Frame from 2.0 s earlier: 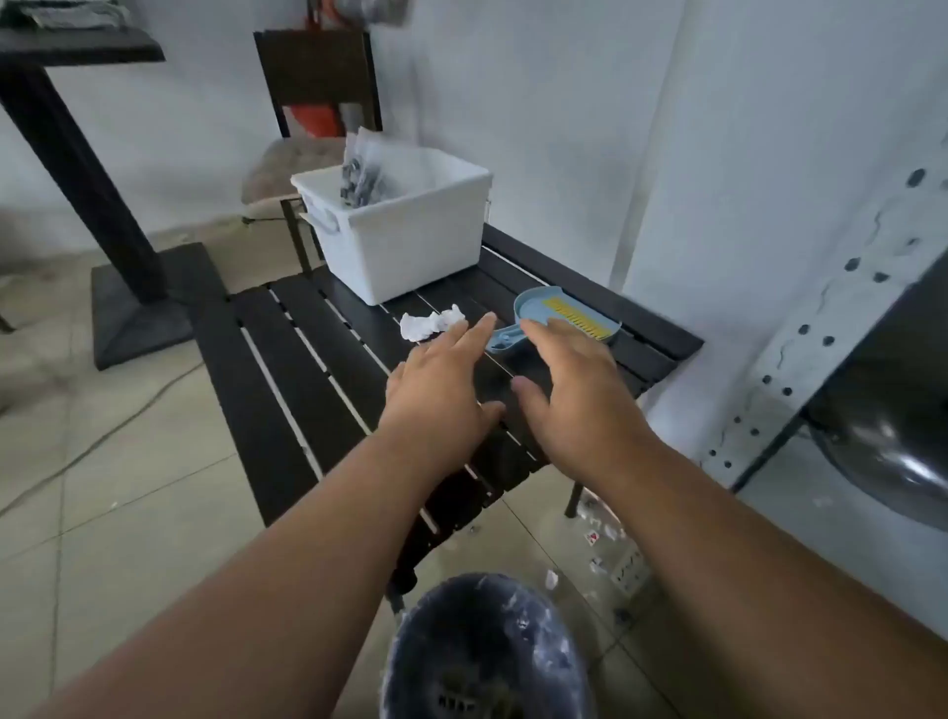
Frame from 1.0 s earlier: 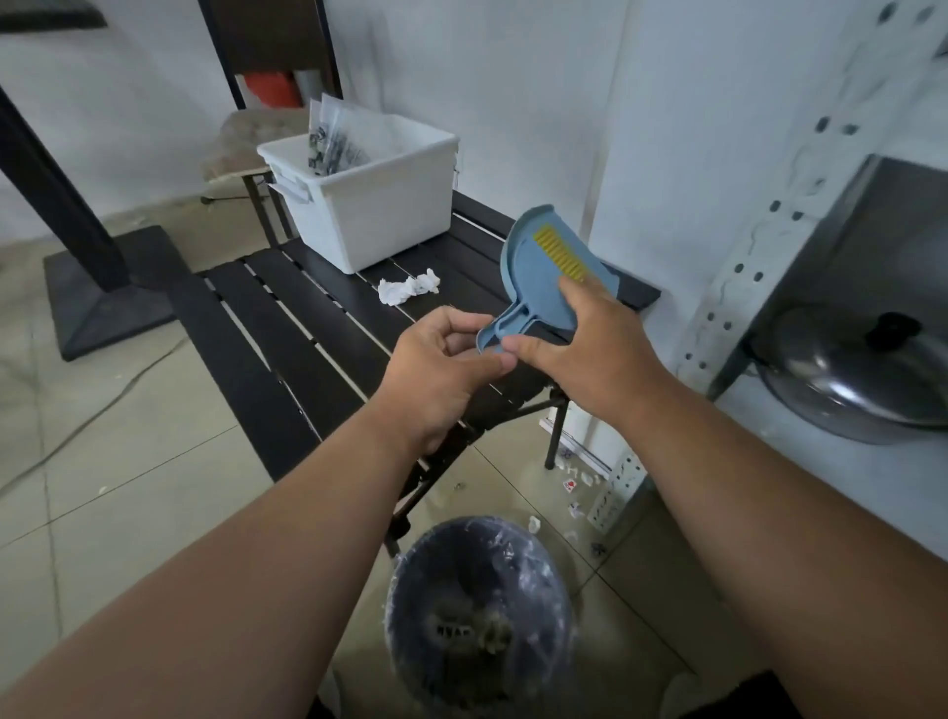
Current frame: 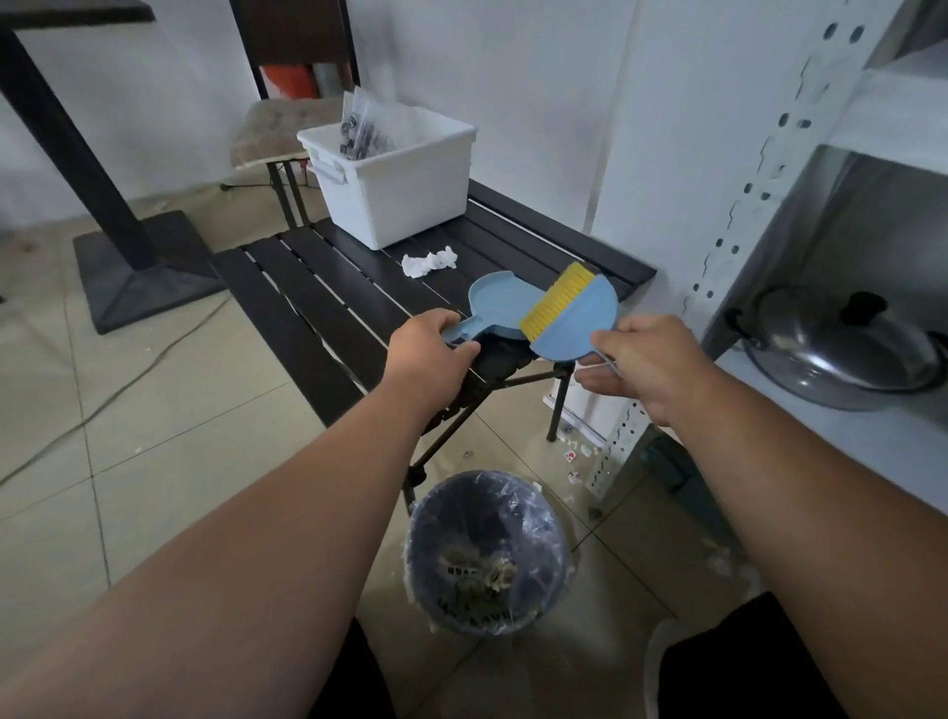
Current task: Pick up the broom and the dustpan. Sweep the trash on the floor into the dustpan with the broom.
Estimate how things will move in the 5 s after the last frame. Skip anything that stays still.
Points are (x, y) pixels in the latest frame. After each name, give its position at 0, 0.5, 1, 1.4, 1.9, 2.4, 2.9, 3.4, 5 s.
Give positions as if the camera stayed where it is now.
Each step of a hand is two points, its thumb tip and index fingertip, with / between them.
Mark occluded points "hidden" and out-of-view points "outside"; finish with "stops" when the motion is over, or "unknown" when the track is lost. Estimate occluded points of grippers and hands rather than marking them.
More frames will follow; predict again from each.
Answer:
blue hand broom with yellow bristles: (572, 314) (594, 421) (529, 448) (481, 444) (512, 462) (561, 446) (572, 434) (576, 432) hidden
blue plastic dustpan: (502, 304) (515, 328) stops
left hand: (473, 339)/(466, 324) (566, 478)/(560, 440) (522, 474)/(500, 456) (519, 460)/(498, 463) (512, 455)/(494, 464) (549, 460)/(526, 460) (538, 461)/(508, 482) (538, 460)/(509, 483) (528, 466)/(500, 492)
right hand: (599, 342)/(593, 344) (627, 432)/(620, 436) (545, 464)/(541, 466) (494, 456)/(489, 465) (528, 486)/(525, 489) (563, 481)/(565, 477) (571, 480)/(568, 474) (563, 471)/(559, 466) unknown

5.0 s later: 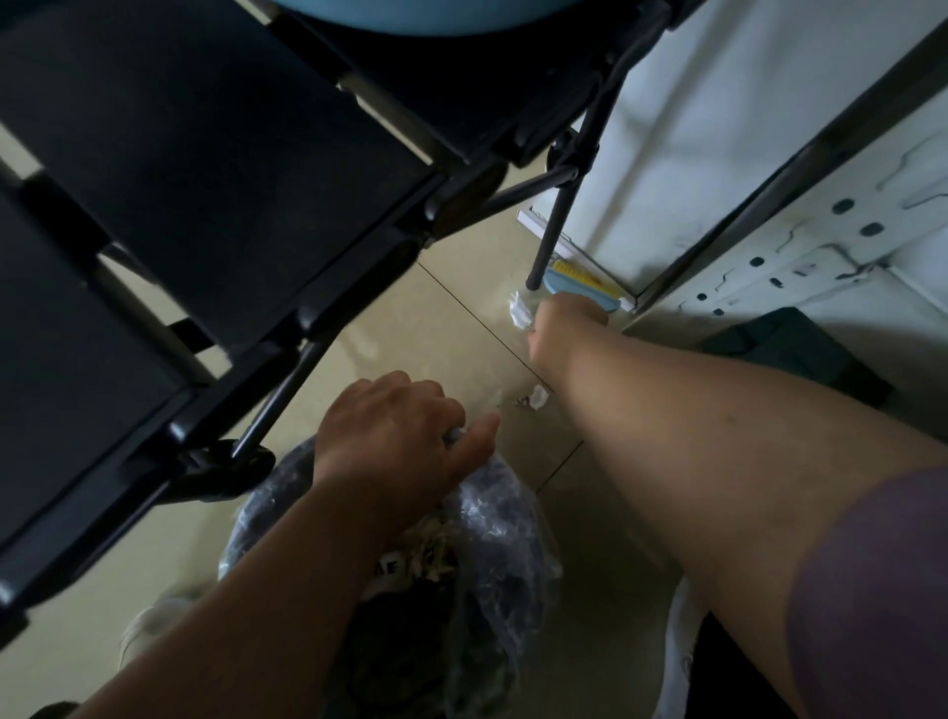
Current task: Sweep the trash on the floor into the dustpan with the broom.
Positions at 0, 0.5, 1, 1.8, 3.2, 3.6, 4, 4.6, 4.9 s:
blue hand broom with yellow bristles: hidden (585, 307) (579, 246) (566, 240) (550, 328) (554, 410) (579, 449) (584, 427) (615, 476)
pile of small crumpled paper scraps: hidden (530, 331) (530, 331) (530, 331) hidden hidden hidden (556, 475) (560, 494)
left hand: (497, 409)/(443, 446) (491, 417)/(437, 451) (483, 425)/(429, 461) (481, 426)/(425, 459) (467, 422)/(412, 465) (506, 420)/(463, 425) (566, 485)/(532, 455) (550, 539)/(539, 461) (569, 630)/(549, 504)

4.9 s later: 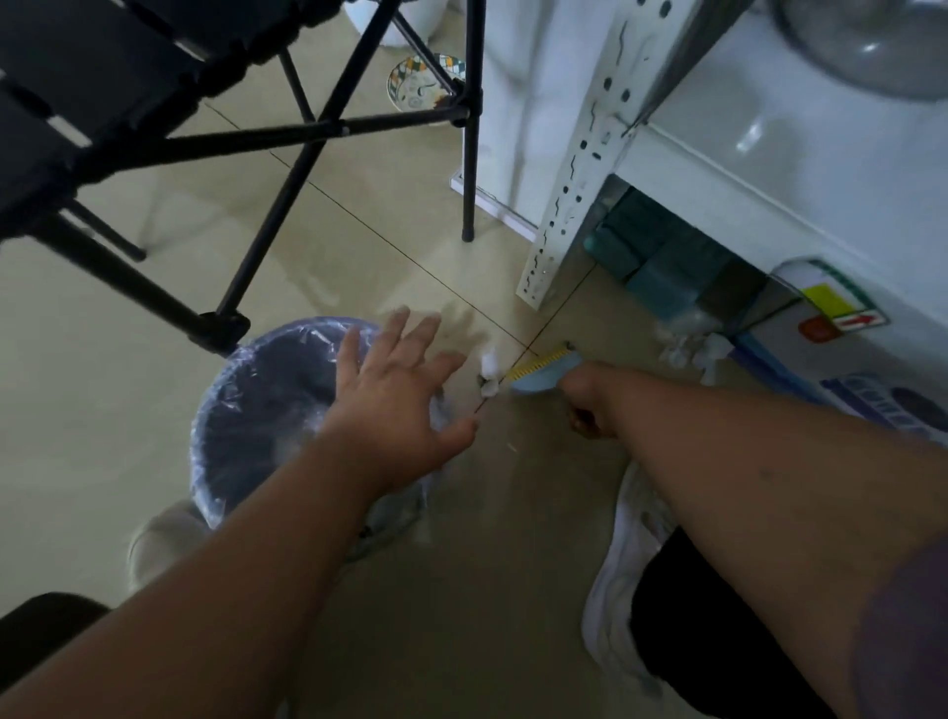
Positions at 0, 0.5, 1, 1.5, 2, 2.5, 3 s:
blue hand broom with yellow bristles: (542, 371) (544, 404) (494, 371) (585, 401) (596, 364) (597, 368) (614, 399)
left hand: (480, 414)/(465, 344) (541, 546)/(536, 439) (467, 436)/(458, 354) (513, 431)/(528, 366) (555, 477)/(541, 415) (548, 472)/(541, 394) (540, 467)/(548, 398)
right hand: (566, 393)/(557, 399) (568, 416)/(559, 427) (526, 364)/(527, 360) (614, 413)/(618, 418) (627, 382)/(619, 392) (632, 381)/(621, 393) (658, 391)/(654, 401)

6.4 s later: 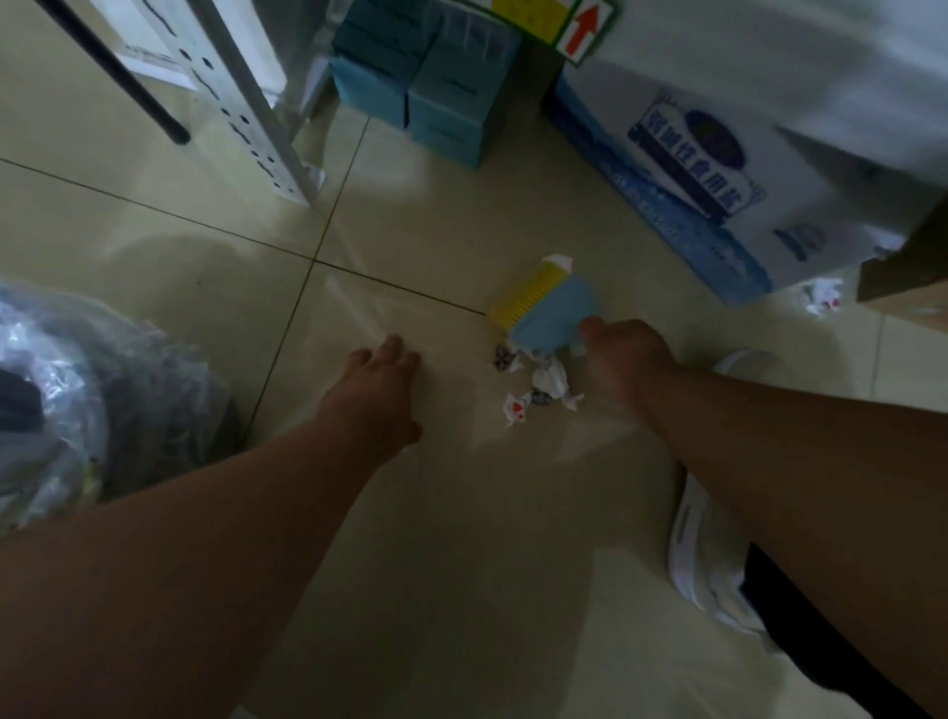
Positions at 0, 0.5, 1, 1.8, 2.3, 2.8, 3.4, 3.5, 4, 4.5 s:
blue hand broom with yellow bristles: (545, 308) (560, 333) (528, 365) (669, 391) hidden hidden hidden hidden hidden outside
pile of small crumpled paper scraps: (536, 384) (536, 384) (546, 408) (586, 362) stops
torn white tissue pieces: (558, 264) (555, 291) (552, 316) hidden hidden hidden hidden hidden hidden hidden
left hand: (422, 433)/(411, 347) (407, 403)/(423, 356) (437, 407)/(456, 344) (539, 532)/(536, 380) outside unknown
right hand: (587, 325)/(589, 355) (593, 391)/(602, 385) (558, 363)/(588, 382) (720, 380)/(745, 357) outside unknown

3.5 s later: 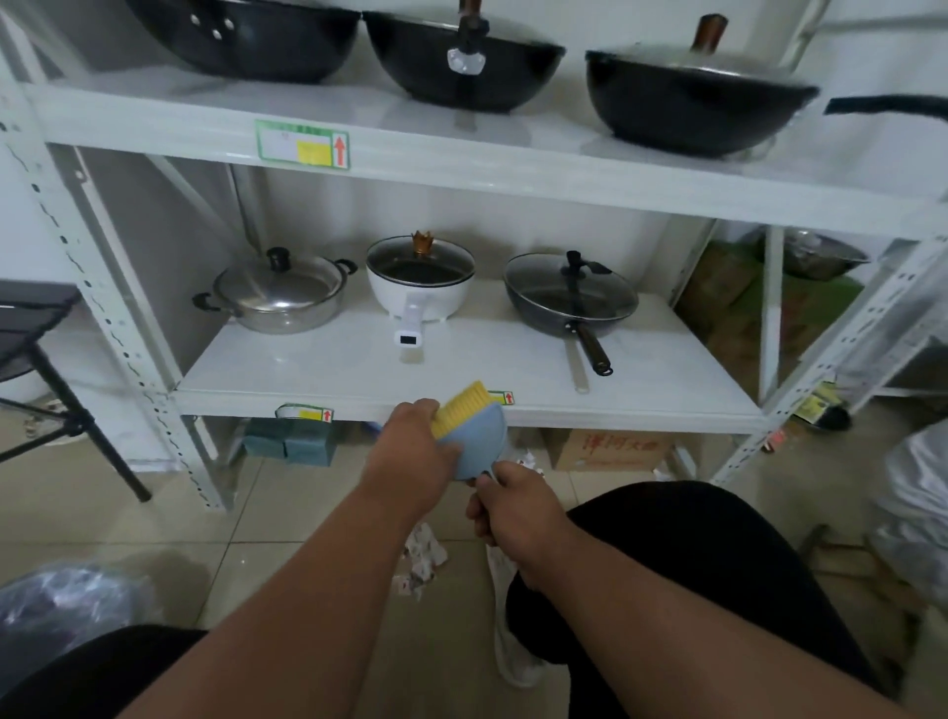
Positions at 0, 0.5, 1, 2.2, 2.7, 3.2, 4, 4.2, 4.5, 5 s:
blue hand broom with yellow bristles: (472, 431) (475, 453) (444, 458) (423, 496) (413, 557) (456, 556) (448, 533) (470, 534) (453, 572) (502, 540)
pile of small crumpled paper scraps: (419, 557) (419, 557) (419, 557) (419, 557) (419, 557) (419, 557) (462, 570) (473, 568) (485, 535) (500, 516)
left hand: (453, 443)/(435, 405) (460, 479)/(439, 436) (430, 482)/(420, 461) (387, 531)/(366, 488) (384, 579)/(367, 532) (397, 581)/(384, 539) (402, 567)/(384, 529) (420, 565)/(404, 525) (424, 578)/(413, 534) (447, 571)/(434, 528)
right hand: (484, 478)/(470, 490) (498, 499)/(485, 512) (462, 493)/(451, 507) (447, 521)/(436, 531) (431, 551)/(436, 552) (464, 546)/(479, 548) (465, 536)/(465, 544) (487, 538)/(486, 542) (465, 561)/(471, 559) (510, 530)/(525, 532)

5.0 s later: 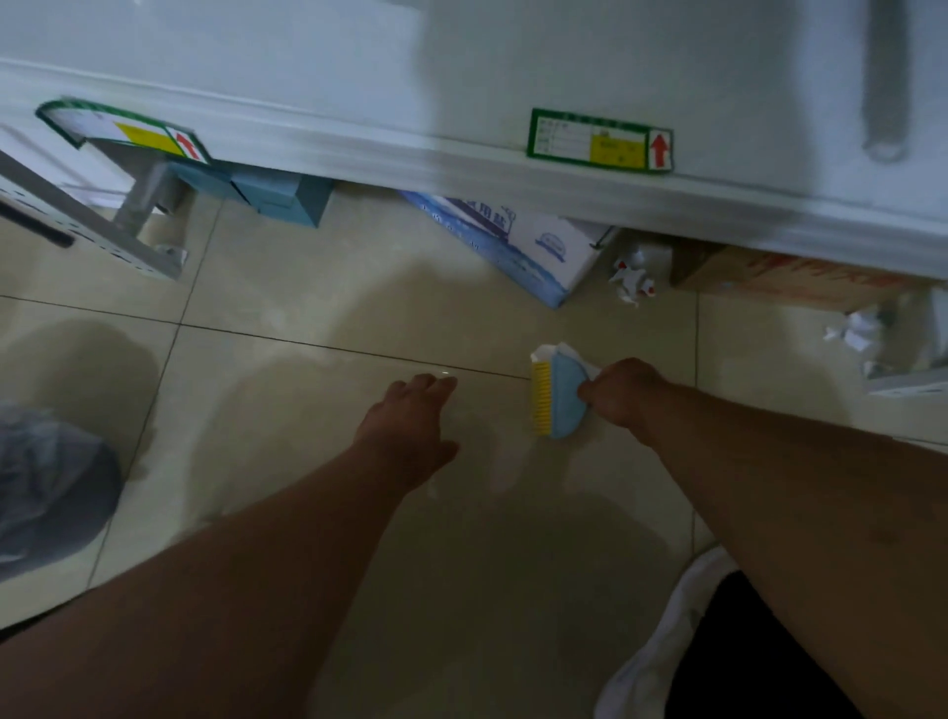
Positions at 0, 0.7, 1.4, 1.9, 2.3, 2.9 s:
blue hand broom with yellow bristles: (558, 394) (647, 323) (639, 294) (575, 352) (553, 381) (634, 406)
pile of small crumpled paper scraps: (564, 357) (567, 390) (567, 390) (567, 390) (576, 409) (677, 382)
crumpled white and red wrapper: (633, 279) (633, 279) (623, 314) (606, 337) (592, 356) (687, 361)
left hand: (460, 443)/(451, 370) (537, 438)/(526, 355) (510, 418)/(506, 344) (507, 462)/(497, 380) (503, 452)/(496, 370) (548, 469)/(544, 381)
right hand: (575, 388)/(598, 387) (659, 349)/(652, 364) (644, 334)/(638, 325) (606, 380)/(598, 392) (576, 375)/(593, 370) (674, 402)/(680, 403)

